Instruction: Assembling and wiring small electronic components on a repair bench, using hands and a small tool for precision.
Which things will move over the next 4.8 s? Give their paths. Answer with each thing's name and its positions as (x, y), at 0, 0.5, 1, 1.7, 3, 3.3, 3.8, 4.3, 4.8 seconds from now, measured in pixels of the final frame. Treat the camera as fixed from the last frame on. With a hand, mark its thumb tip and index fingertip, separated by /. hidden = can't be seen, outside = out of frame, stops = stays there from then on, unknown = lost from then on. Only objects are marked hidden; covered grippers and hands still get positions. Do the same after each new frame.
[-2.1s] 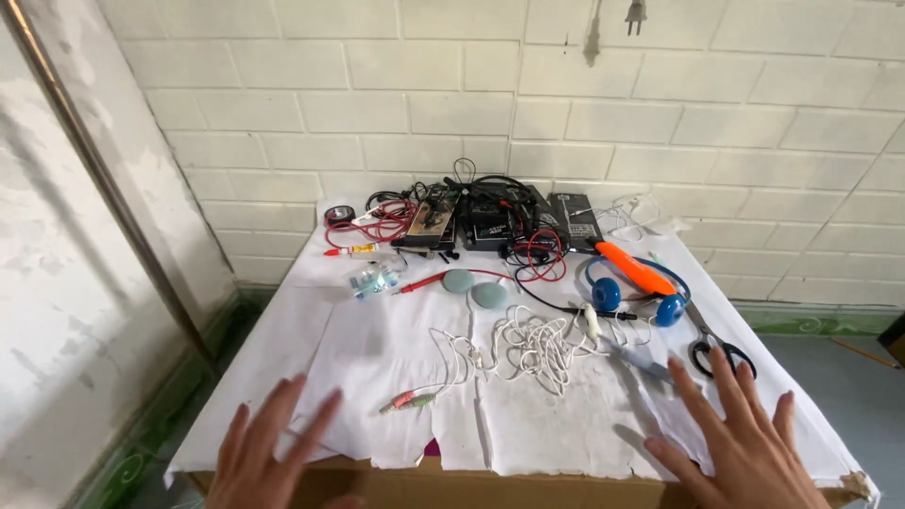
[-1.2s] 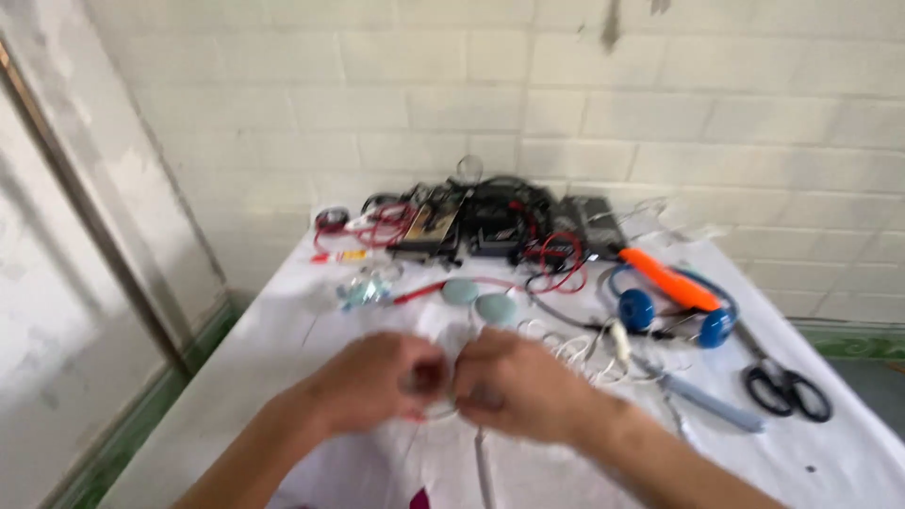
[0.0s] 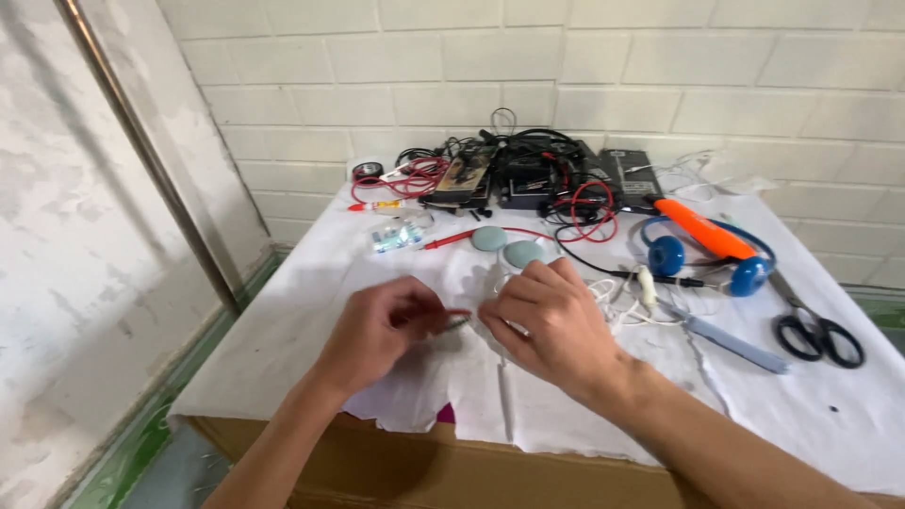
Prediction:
white cable with pink and green audio plugs: (488, 308) (479, 313) (511, 320) (505, 301) (616, 334) (561, 322) (560, 329) (655, 299) (603, 295)
left hand: (441, 323)/(441, 312) (447, 289)/(444, 289) (475, 279)/(472, 284) (419, 276)/(419, 274) (560, 278)/(576, 277) (561, 280)/(566, 292) (568, 292)/(571, 312) (566, 273)/(563, 287) (505, 165)/(516, 173)
right hand: (478, 310)/(501, 325) (480, 296)/(482, 289) (489, 295)/(488, 293) (506, 264)/(501, 259) (565, 283)/(550, 325) (571, 329)/(544, 305) (554, 314)/(534, 332) (542, 331)/(538, 297) (671, 173)/(680, 167)

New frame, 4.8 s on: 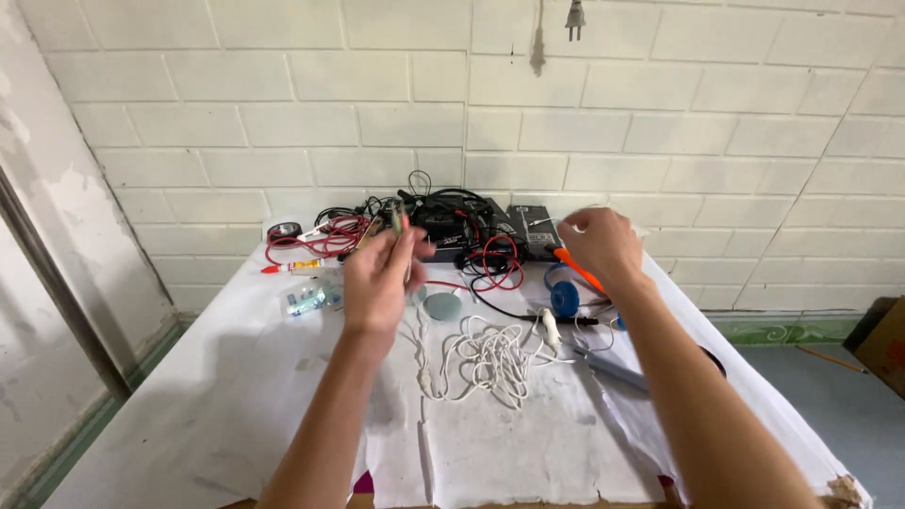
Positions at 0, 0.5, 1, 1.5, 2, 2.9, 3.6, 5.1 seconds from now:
white cable with pink and green audio plugs: (484, 356) (485, 353) (479, 353) (496, 378) (485, 361) (487, 366) (487, 353) (486, 357)
orange utility knife: (580, 269) (573, 253) (624, 197) (566, 205) (543, 247) stops
left hand: (410, 231)/(422, 236) (434, 261)/(448, 287) (412, 267)/(423, 294) (465, 295)/(470, 309) (498, 305)/(484, 320) (481, 290)/(474, 302) (474, 274)/(468, 302) (488, 310)/(490, 278)
right hand: (560, 230)/(567, 225) (580, 263)/(599, 260) (570, 226)/(609, 219) (547, 255)/(538, 203) (565, 284)/(534, 263) (663, 277)/(672, 290) (614, 224)/(614, 211) (511, 301)/(500, 285)

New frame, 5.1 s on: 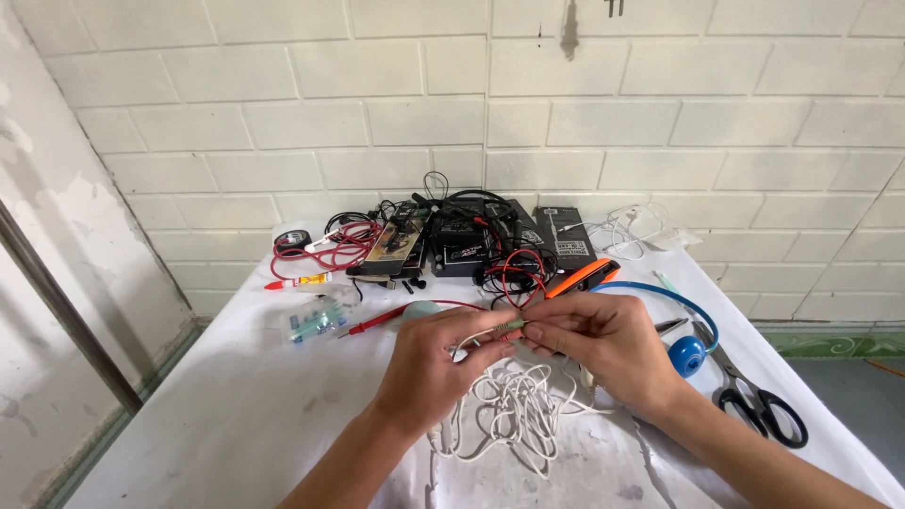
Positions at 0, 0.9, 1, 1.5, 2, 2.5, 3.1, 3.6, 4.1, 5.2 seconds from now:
light blue handled tool: (675, 436) (675, 436) (675, 436) (675, 436) (675, 436) (675, 436) (675, 436) (675, 436) (675, 436) (523, 302)
white cotton swab: hidden hidden hidden hidden hidden hidden hidden (477, 278) (515, 282) hidden
left hand: (508, 352)/(511, 313) (501, 342)/(507, 323) (502, 342)/(507, 323) (450, 293)/(450, 277) (446, 300)/(449, 280) (441, 303)/(445, 281) (438, 304)/(449, 286) (447, 307)/(451, 288) (460, 317)/(457, 300) (468, 309)/(480, 314)
right hand: (537, 337)/(523, 316) (537, 338)/(525, 324) (535, 348)/(525, 330) (583, 300)/(578, 288) (583, 344)/(555, 333) (588, 357)/(563, 338) (493, 311)/(514, 316) (497, 300)/(500, 294) (540, 295)/(539, 282) (541, 323)/(520, 322)

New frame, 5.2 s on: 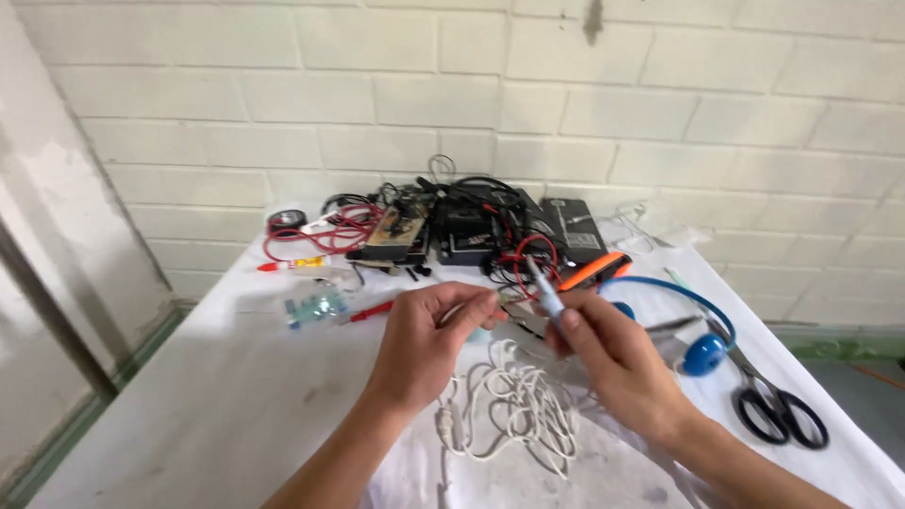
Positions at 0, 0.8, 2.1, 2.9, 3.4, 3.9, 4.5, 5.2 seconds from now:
white cable with pink and green audio plugs: (512, 407) (523, 417) (528, 407) (519, 424) (520, 424) stops
light blue handled tool: (549, 297) (549, 300) (542, 283) (530, 315) (516, 319) (524, 317) stops
left hand: (492, 303)/(502, 309) (489, 307)/(495, 306) (525, 312)/(531, 306) (502, 326)/(504, 327) (503, 329)/(506, 338) (505, 321)/(507, 338) (499, 318)/(505, 336) (505, 317)/(514, 333)
right hand: (564, 320)/(541, 318) (565, 334)/(552, 313) (562, 306)/(552, 278) (543, 343)/(540, 313) (534, 351)/(528, 324) (541, 341)/(534, 323) (538, 344)/(532, 323) (536, 347)/(537, 324)

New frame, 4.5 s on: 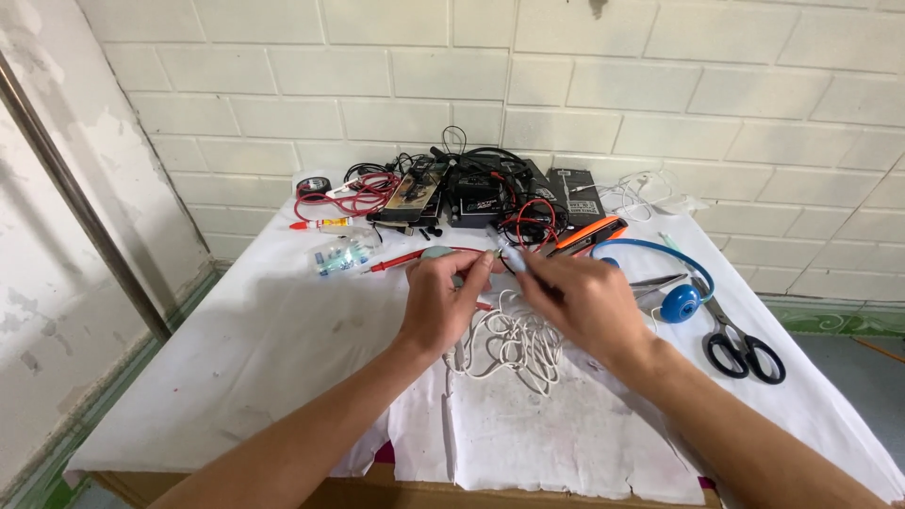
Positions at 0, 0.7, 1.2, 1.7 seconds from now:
light blue handled tool: (512, 256) (513, 256) (516, 248) (524, 240)
right hand: (523, 278)/(520, 263) (520, 279)/(523, 262) (524, 270)/(524, 254) (536, 266)/(533, 244)

